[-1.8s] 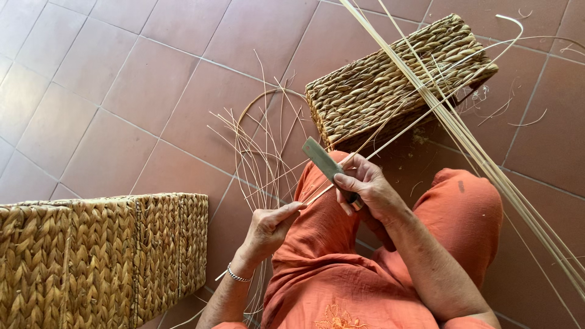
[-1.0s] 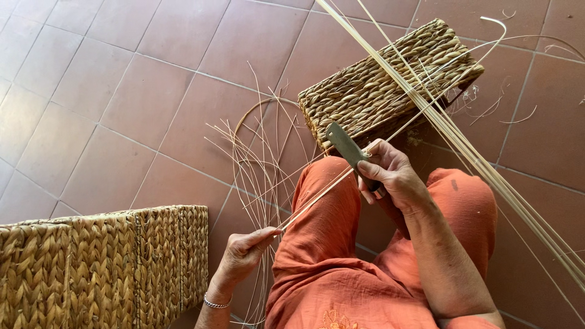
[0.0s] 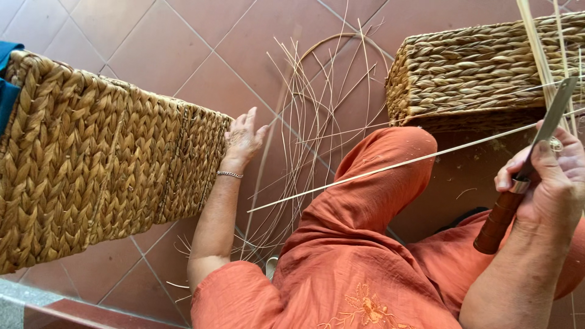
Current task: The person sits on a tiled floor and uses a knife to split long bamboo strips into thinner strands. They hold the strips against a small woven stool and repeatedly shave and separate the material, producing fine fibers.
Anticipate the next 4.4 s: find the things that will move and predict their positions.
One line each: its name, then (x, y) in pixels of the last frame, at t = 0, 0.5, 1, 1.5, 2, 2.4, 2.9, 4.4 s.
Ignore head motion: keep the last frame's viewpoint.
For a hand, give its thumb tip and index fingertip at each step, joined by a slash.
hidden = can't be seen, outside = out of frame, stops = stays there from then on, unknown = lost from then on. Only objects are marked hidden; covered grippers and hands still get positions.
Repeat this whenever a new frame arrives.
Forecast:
knife with wooden handle: (525, 174) (558, 172) (462, 184) (447, 187) (477, 179) (445, 186) (487, 183) (537, 206)
long bamboo strip: (475, 143) (477, 136) (497, 119) (493, 138) (516, 139) (488, 144) (508, 148) (512, 169)
left hand: (272, 119)/(257, 97) (371, 165)/(368, 158) (387, 158)/(387, 157) (380, 168)/(385, 164) (354, 166)/(360, 163) (402, 164)/(407, 160) (361, 163)/(367, 161) (382, 159)/(389, 159)
right hand: (543, 139)/(544, 135) outside (473, 151)/(461, 138) (448, 159)/(442, 156) (485, 153)/(486, 150) (445, 158)/(445, 155) (498, 158)/(497, 156) (559, 180)/(557, 179)

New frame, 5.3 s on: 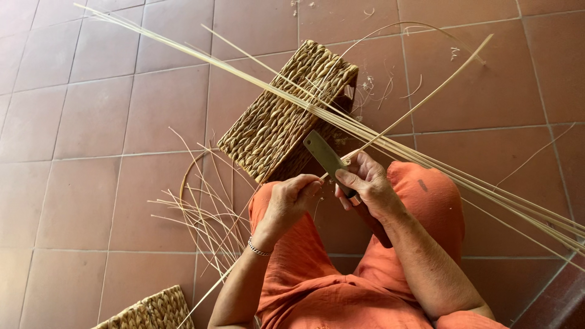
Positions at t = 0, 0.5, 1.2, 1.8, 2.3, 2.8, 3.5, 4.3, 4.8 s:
knife with wooden handle: (349, 191) (372, 184) (359, 189) (383, 179) (401, 175) (385, 177) (349, 198) (365, 193) (347, 191)
long bamboo strip: (324, 176) (311, 187) (262, 201) (237, 209) (210, 209) (274, 176) (324, 162) (335, 157) (340, 153)
left hand: (320, 186)/(320, 179) (290, 207)/(293, 200) (302, 198)/(306, 186) (291, 201)/(294, 192) (271, 191)/(271, 186) (301, 170)/(304, 168) (310, 179)/(311, 172) (294, 242)/(299, 240) (292, 266)/(299, 258)
right hand: (340, 171)/(342, 167) (365, 162)/(366, 158) (352, 167)/(354, 167) (379, 154)/(382, 155) (405, 149)/(393, 139) (384, 152)/(373, 142) (336, 178)/(323, 166) (358, 158)/(342, 155) (334, 170)/(331, 169)

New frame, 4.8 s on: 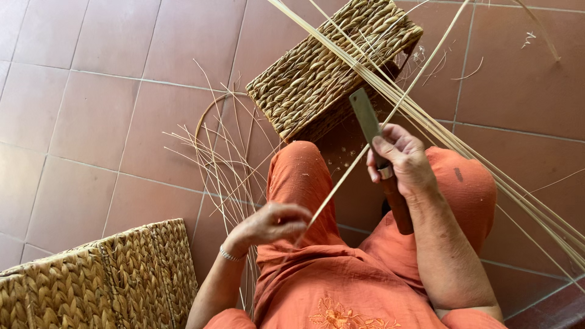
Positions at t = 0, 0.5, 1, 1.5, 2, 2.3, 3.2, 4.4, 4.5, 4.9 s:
knife with wooden handle: (382, 164) (342, 196) (347, 190) (355, 179) (326, 206) (331, 195) (342, 182) (322, 198) (320, 197) (342, 168)
long bamboo strip: (386, 122) (365, 110) (372, 107) (379, 103) (369, 99) (370, 97) (375, 95) (371, 93) (371, 85) (368, 93)
left hand: (306, 226)/(313, 221) (311, 196)/(314, 194) (306, 207)/(308, 204) (287, 217)/(290, 215) (297, 206)/(298, 201) (294, 209)/(296, 206) (279, 223)/(284, 220) (289, 201)/(291, 198) (291, 197)/(294, 193) (271, 212)/(277, 208)
right hand: (375, 138)/(371, 137) (330, 183)/(320, 174) (332, 173)/(330, 173) (344, 157)/(335, 150) (310, 192)/(304, 187) (318, 178)/(315, 176) (331, 163)/(327, 161) (308, 178)/(298, 170) (305, 177)/(298, 173) (331, 146)/(325, 141)

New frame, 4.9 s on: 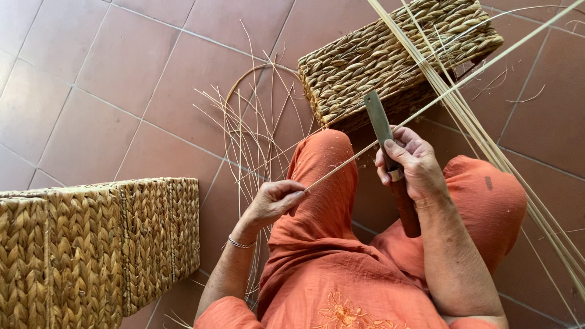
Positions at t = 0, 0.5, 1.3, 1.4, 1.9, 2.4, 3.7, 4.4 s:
knife with wooden handle: (392, 166) (354, 197) (403, 167) (402, 170) (398, 188) (403, 175) (407, 177) (397, 178)
long bamboo strip: (443, 94) (442, 91) (272, 81) (244, 58) (243, 50) (231, 47) (222, 125) (216, 126)
left hand: (302, 194)/(309, 192) (312, 191)/(318, 188) (259, 189)/(263, 185) (260, 185)/(263, 180) (337, 142)/(336, 142) (359, 135)/(359, 134) (359, 144)/(362, 137) (358, 148)/(357, 132)
right hand: (387, 142)/(380, 134) (341, 180)/(334, 175) (403, 139)/(398, 117) (399, 141)/(396, 117) (407, 154)/(371, 139) (414, 149)/(384, 136) (428, 143)/(390, 131) (406, 159)/(383, 136)

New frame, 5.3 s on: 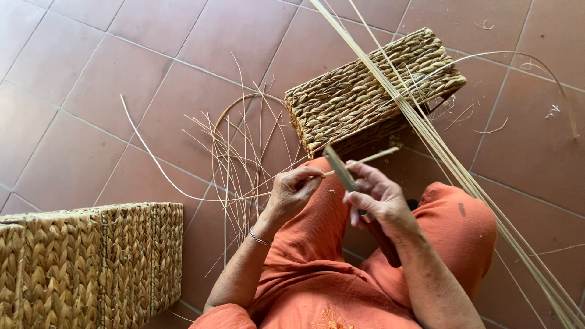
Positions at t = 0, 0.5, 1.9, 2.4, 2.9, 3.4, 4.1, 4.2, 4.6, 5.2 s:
knife with wooden handle: (362, 208) (377, 198) (350, 174) (354, 174) (366, 179) (376, 188) (337, 216) (336, 217) (346, 211) (363, 201)
long bamboo strip: (219, 200) (215, 198) (218, 246) (209, 255) hidden hidden hidden hidden hidden hidden
thin bamboo strip: (423, 80) (423, 80) (423, 80) (423, 80) (423, 80) (424, 77) (414, 117) (412, 118) (414, 117) (432, 116)
left hand: (318, 180)/(322, 175) (305, 192)/(310, 187) outside outside (227, 229)/(228, 223) (294, 161)/(296, 152) (309, 195)/(315, 191) (308, 198)/(314, 195) (297, 210)/(301, 210) (263, 227)/(268, 227)
right hand: (354, 195)/(351, 168) (369, 179)/(370, 167) (337, 155)/(338, 141) (341, 155)/(343, 140) (355, 152)/(354, 142) (375, 161)/(370, 159) (325, 200)/(320, 190) (324, 201)/(320, 191) (337, 189)/(334, 184) (356, 177)/(355, 175)

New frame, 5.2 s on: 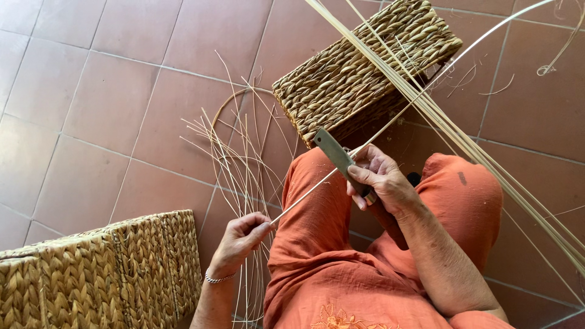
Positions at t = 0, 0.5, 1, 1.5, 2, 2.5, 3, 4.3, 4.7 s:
knife with wooden handle: (363, 189) (379, 179) (369, 185) (354, 201) (374, 188) (388, 184) (391, 185) (507, 208) (508, 213)
thin bamboo strip: (425, 90) (443, 100) (449, 103) (415, 125) (413, 131) (424, 134) (450, 128) outside outside
left hand: (267, 226)/(273, 226) (239, 236)/(243, 235) (257, 221)/(262, 213) (322, 187)/(325, 185) (294, 207)/(300, 210) (265, 223)/(271, 226) (357, 170)/(354, 170) (339, 162)/(339, 166) (337, 161)/(336, 165)
right hand: (352, 165)/(352, 163) (371, 155)/(370, 150) (361, 158)/(363, 156) (342, 177)/(341, 175) (367, 162)/(365, 159) (383, 159)/(383, 154) (388, 158)/(390, 155) (523, 179)/(520, 178) (528, 184)/(522, 175)

